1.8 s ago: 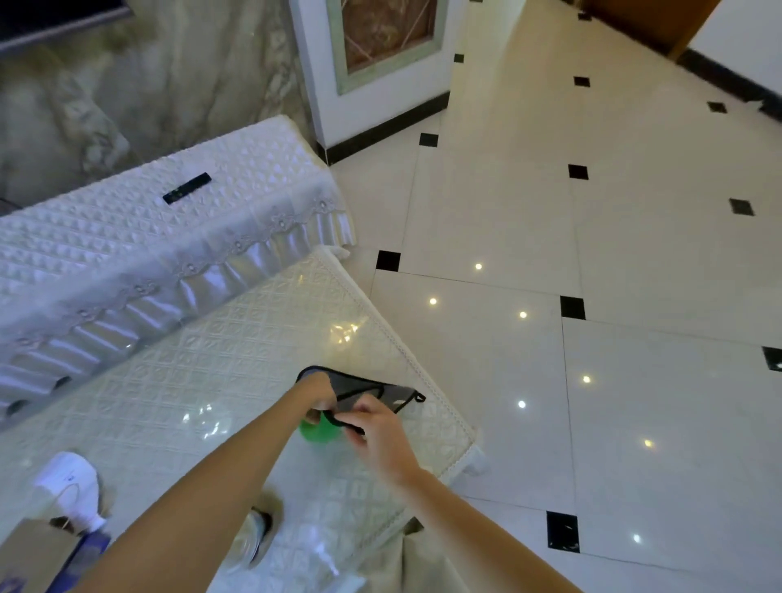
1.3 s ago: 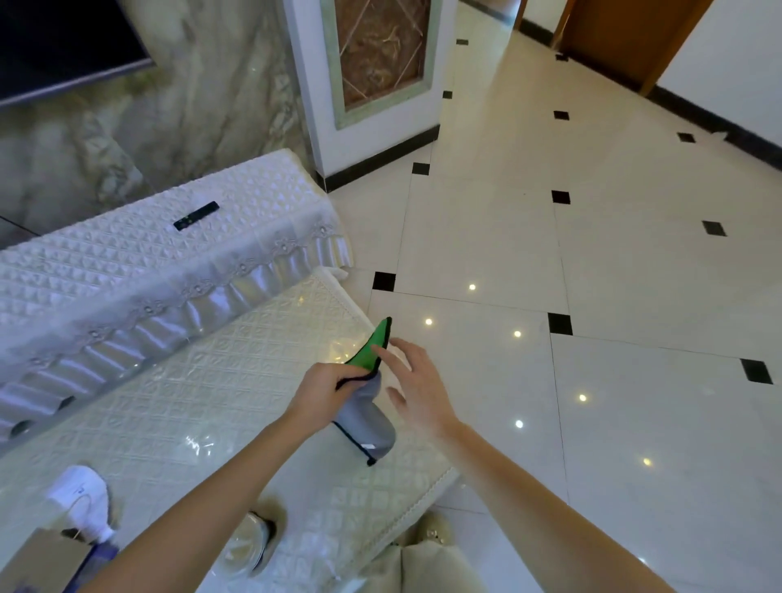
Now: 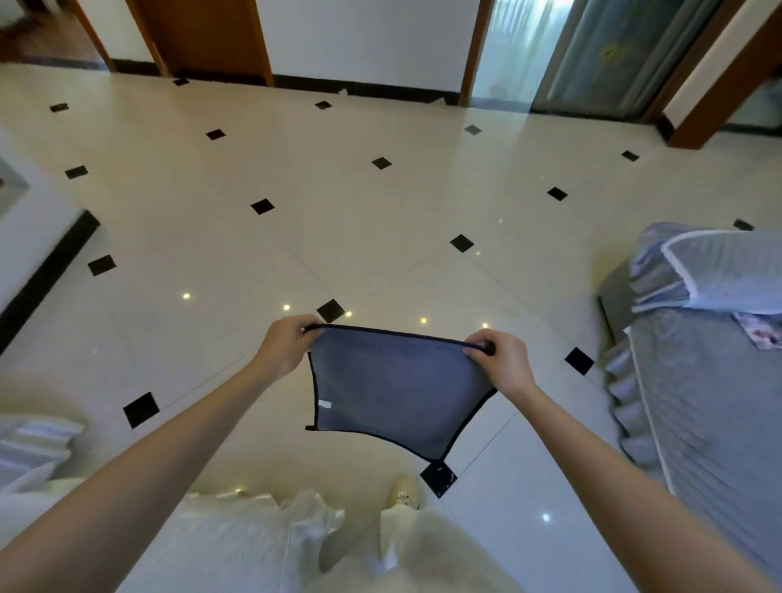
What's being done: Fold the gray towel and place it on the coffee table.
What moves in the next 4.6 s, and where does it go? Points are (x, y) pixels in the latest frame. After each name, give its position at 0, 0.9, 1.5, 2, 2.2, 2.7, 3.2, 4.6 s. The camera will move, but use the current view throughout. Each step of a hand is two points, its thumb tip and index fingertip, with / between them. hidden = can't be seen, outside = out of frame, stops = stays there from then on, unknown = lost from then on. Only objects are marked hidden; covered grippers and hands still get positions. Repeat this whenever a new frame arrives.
gray and green towel with black trim: (397, 385) (391, 233) (380, 153) (390, 110) (388, 96) (379, 71) (384, 84) (373, 188)
left hand: (317, 333)/(324, 339) (332, 202)/(335, 208) (330, 133)/(332, 139) (346, 94)/(348, 100) (347, 79)/(349, 85) (343, 56)/(345, 63) (352, 72)/(356, 74) (346, 173)/(345, 173)
right hand: (467, 352)/(464, 349) (451, 212)/(446, 209) (430, 143)/(425, 142) (433, 100)/(430, 99) (429, 87)/(426, 85) (416, 69)/(413, 68) (415, 81)/(412, 82) (392, 172)/(392, 170)

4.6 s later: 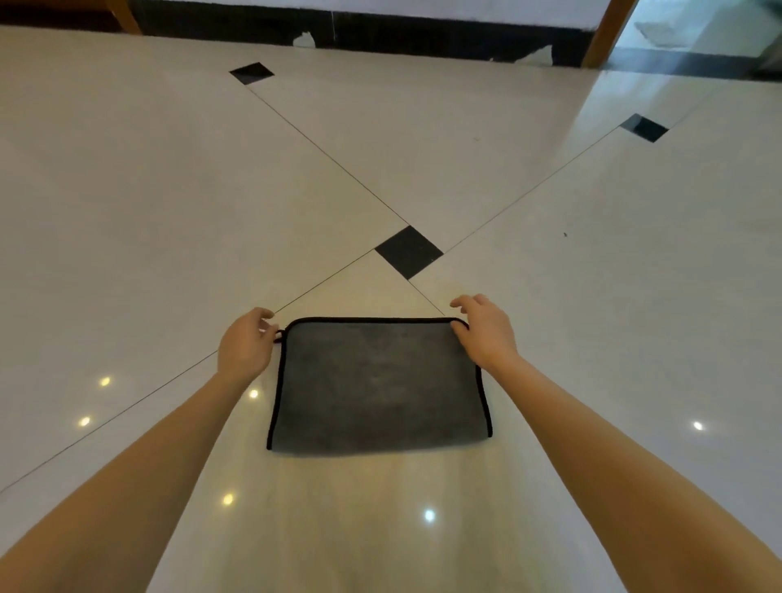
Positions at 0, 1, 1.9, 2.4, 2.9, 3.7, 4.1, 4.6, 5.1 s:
gray and green towel with black trim: (379, 385) (372, 350) (383, 241) (384, 251) (387, 323) (395, 418) (426, 384) (476, 325) (489, 268)
left hand: (273, 325)/(271, 318) (352, 359)/(337, 335) (371, 249)/(361, 223) (373, 265)/(363, 237) (376, 341)/(367, 299) (368, 457)/(349, 419) (401, 410)/(379, 377) (458, 349)/(448, 303) (475, 285)/(468, 247)
right hand: (455, 317)/(454, 301) (376, 365)/(375, 337) (386, 250)/(388, 227) (388, 261)/(386, 238) (391, 337)/(392, 304) (414, 466)/(415, 435) (444, 421)/(448, 391) (495, 351)/(496, 321) (501, 289)/(508, 264)

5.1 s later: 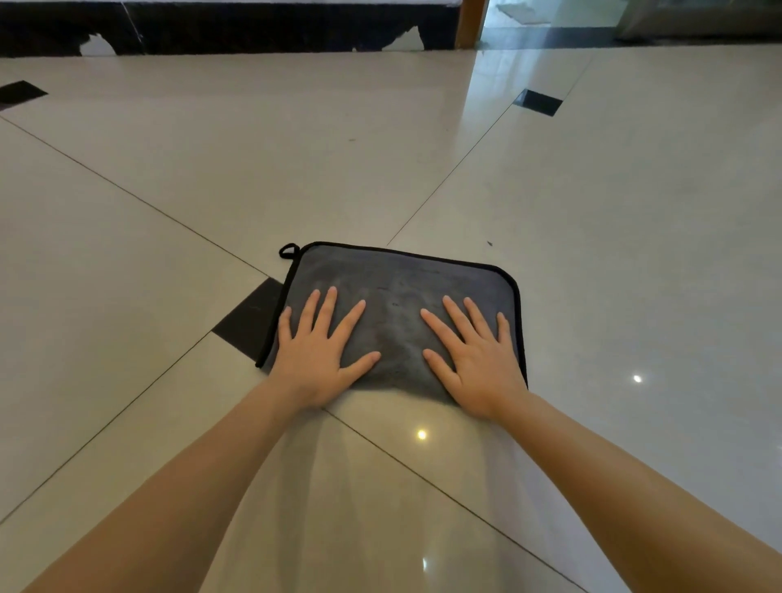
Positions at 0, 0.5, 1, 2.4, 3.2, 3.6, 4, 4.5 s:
gray and green towel with black trim: (398, 320) (399, 273) (401, 262) (450, 572) (548, 586) (606, 474) (626, 393) (613, 328)
left hand: (381, 357)/(362, 293) (384, 299)/(369, 252) (385, 287)/(370, 245) outside outside/(537, 589) (591, 508)/(581, 461) (604, 410)/(600, 381) (594, 358)/(584, 327)
right hand: (423, 350)/(425, 306) (428, 291)/(425, 258) (423, 277)/(425, 245) outside outside/(594, 570) outside/(704, 556) (720, 504)/(707, 459) (689, 362)/(664, 322)

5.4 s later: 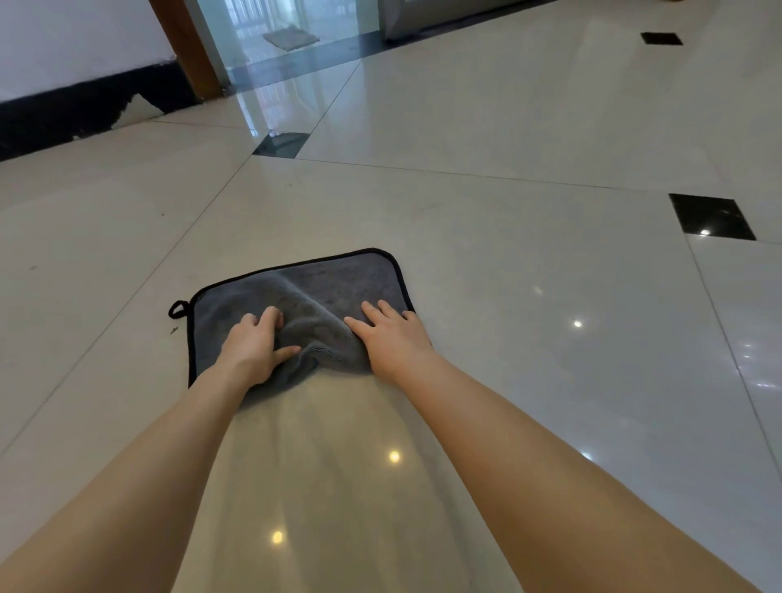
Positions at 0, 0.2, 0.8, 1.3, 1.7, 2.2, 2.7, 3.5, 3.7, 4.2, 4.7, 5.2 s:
gray and green towel with black trim: (302, 320) (311, 340) (337, 567) outside outside (583, 440) (509, 322) (273, 398) (209, 503) outside outside outside
left hand: (297, 344)/(278, 323) (307, 363)/(288, 341) outside/(331, 547) outside outside (566, 480)/(550, 436) (487, 369)/(479, 325) (258, 466)/(245, 414) outside/(169, 520) outside outside outside
right hand: (372, 343)/(346, 308) (380, 368)/(353, 328) outside/(392, 570) outside outside (657, 467)/(645, 436) (528, 337)/(554, 304) (294, 426)/(312, 364) (239, 536)/(262, 454) outside outside outside

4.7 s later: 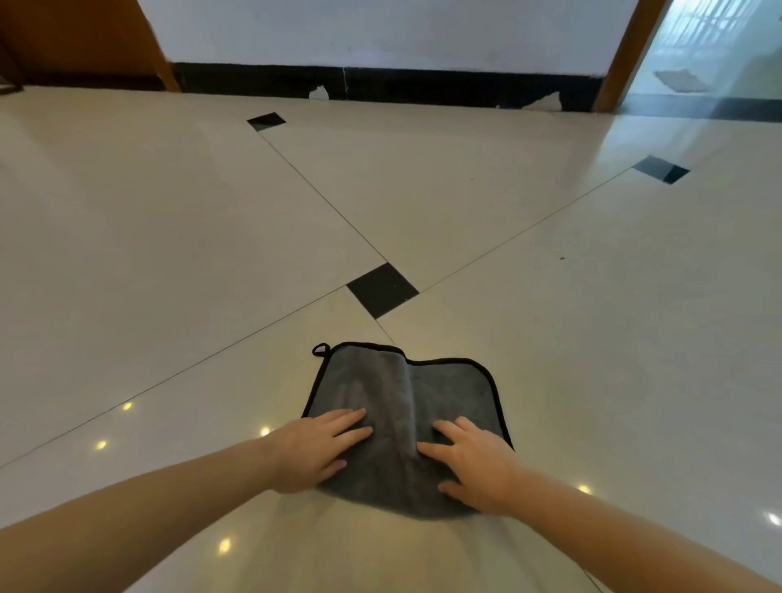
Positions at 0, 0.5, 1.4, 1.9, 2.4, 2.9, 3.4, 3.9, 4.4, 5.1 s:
gray and green towel with black trim: (401, 428) (297, 479) (226, 365) (270, 277) (280, 244) (278, 266) (254, 351) (156, 455) (85, 426) (145, 289)
left hand: (358, 458)/(377, 419) (235, 503)/(281, 462) (180, 411)/(185, 353) (237, 311)/(241, 273) (254, 271)/(251, 241) (251, 294)/(251, 263) (216, 395)/(217, 347) (118, 512)/(128, 437) (43, 458)/(60, 406) (103, 321)/(112, 285)
right hand: (431, 478)/(409, 434) (314, 538)/(285, 501) (266, 389)/(250, 360) (298, 295)/(288, 273) (310, 261)/(296, 237) (311, 291)/(295, 262) (287, 382)/(271, 342) (190, 532)/(182, 504) (91, 477)/(79, 442) (163, 317)/(162, 291)

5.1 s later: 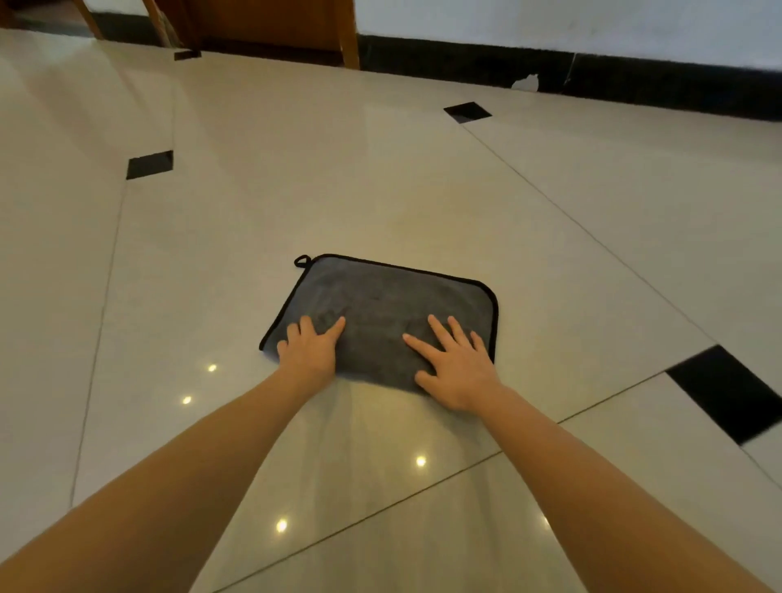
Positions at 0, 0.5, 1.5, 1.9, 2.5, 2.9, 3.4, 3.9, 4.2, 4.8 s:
gray and green towel with black trim: (385, 322) (462, 258) (327, 353) (250, 496) (123, 589) (68, 432) (200, 276) (256, 243) (257, 279) (228, 419)
left hand: (331, 353)/(341, 307) (437, 276)/(427, 245) (309, 398)/(303, 349) (238, 559)/(230, 472) outside/(86, 580) (31, 502)/(29, 424) (186, 302)/(167, 272) (251, 260)/(235, 236) (243, 305)/(231, 270) (218, 479)/(199, 411)
right hand: (412, 368)/(405, 328) (478, 305)/(480, 274) (344, 406)/(325, 363) outside/(262, 489) outside (100, 496)/(83, 447) (221, 314)/(228, 281) (261, 283)/(271, 255) (265, 330)/(272, 296) (244, 504)/(260, 429)

